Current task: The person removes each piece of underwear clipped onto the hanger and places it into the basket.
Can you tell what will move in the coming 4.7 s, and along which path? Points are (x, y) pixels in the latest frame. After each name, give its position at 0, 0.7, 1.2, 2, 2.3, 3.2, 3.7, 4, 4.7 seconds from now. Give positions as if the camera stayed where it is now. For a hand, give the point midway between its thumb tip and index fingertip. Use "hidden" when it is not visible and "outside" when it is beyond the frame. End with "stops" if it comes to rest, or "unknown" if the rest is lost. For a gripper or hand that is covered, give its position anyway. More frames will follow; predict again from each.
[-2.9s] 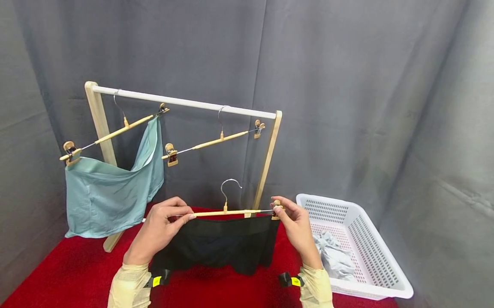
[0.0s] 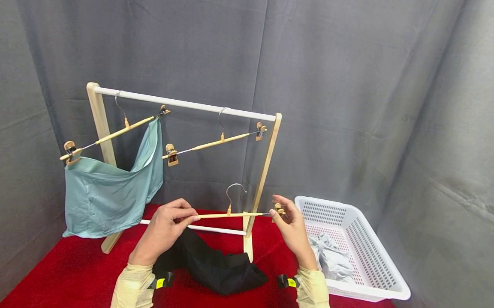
wooden clip hanger: (229, 215) (234, 220) (236, 222) (241, 219) stops
right hand: (272, 202) (261, 218) (262, 222) (269, 220) stops

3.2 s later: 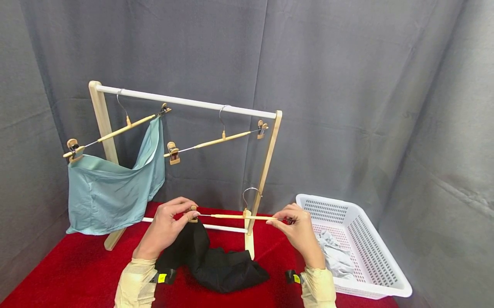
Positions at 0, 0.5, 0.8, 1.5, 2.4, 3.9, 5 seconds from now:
wooden clip hanger: (242, 216) (242, 217) (242, 219) (242, 217) (237, 221) (227, 218) (225, 215)
left hand: (203, 209) (202, 210) (202, 210) (202, 207) (205, 210) (207, 221) (205, 219)
right hand: (270, 217) (270, 218) (270, 218) (270, 217) (263, 219) (258, 211) (210, 263)

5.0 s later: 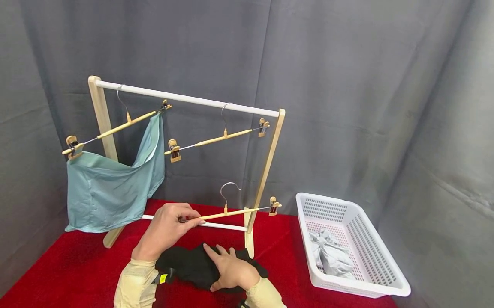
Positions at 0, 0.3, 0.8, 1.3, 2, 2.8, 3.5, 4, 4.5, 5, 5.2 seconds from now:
black underwear: (205, 267) (204, 267) (206, 270) (216, 265) (227, 254) (260, 243) (307, 216) (324, 221) (329, 235) (325, 243) (323, 243)
wooden clip hanger: (226, 214) (227, 215) (224, 214) (220, 210) (219, 206) (219, 206) (219, 206) stops
left hand: (206, 218) (207, 218) (206, 217) (202, 215) (201, 212) (201, 212) (201, 212) (199, 213) stops
right hand: (210, 261) (212, 264) (224, 256) (230, 243) (235, 243) (262, 225) (309, 203) (329, 205) (329, 221) (323, 241) (323, 243)

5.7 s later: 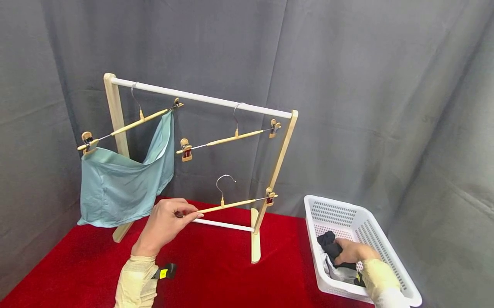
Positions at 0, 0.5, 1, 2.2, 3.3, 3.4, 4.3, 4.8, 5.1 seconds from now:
black underwear: (332, 249) (337, 249) (350, 259) stops
wooden clip hanger: (223, 207) (223, 207) (224, 208) (220, 208) (214, 205) (214, 205) (198, 205) (166, 198) (164, 180)
left hand: (204, 211) (205, 212) (205, 212) (201, 212) (196, 210) (196, 210) (179, 211) (150, 208) (148, 193)
right hand: (331, 252) (332, 245) (333, 233) (295, 203) (276, 167) stops

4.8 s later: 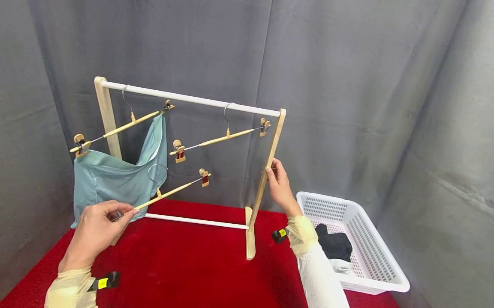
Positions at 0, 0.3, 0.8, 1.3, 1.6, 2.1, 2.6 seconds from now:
wooden clip hanger: (160, 198) (158, 180) (167, 152) (179, 131) (187, 128) (193, 132) (193, 132)
left hand: (144, 209) (141, 193) (150, 166) (162, 145) (169, 141) (177, 144) (174, 142)

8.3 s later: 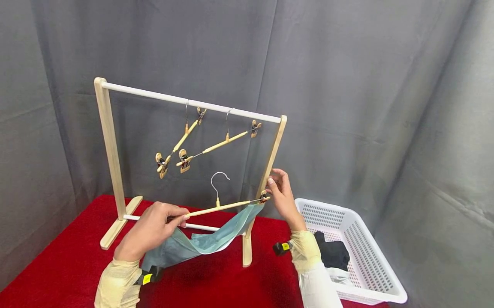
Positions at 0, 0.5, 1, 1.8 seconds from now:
teal underwear: (199, 244) (201, 245) (205, 248) (209, 248)
right hand: (270, 175) (270, 193) (271, 197) (274, 201)

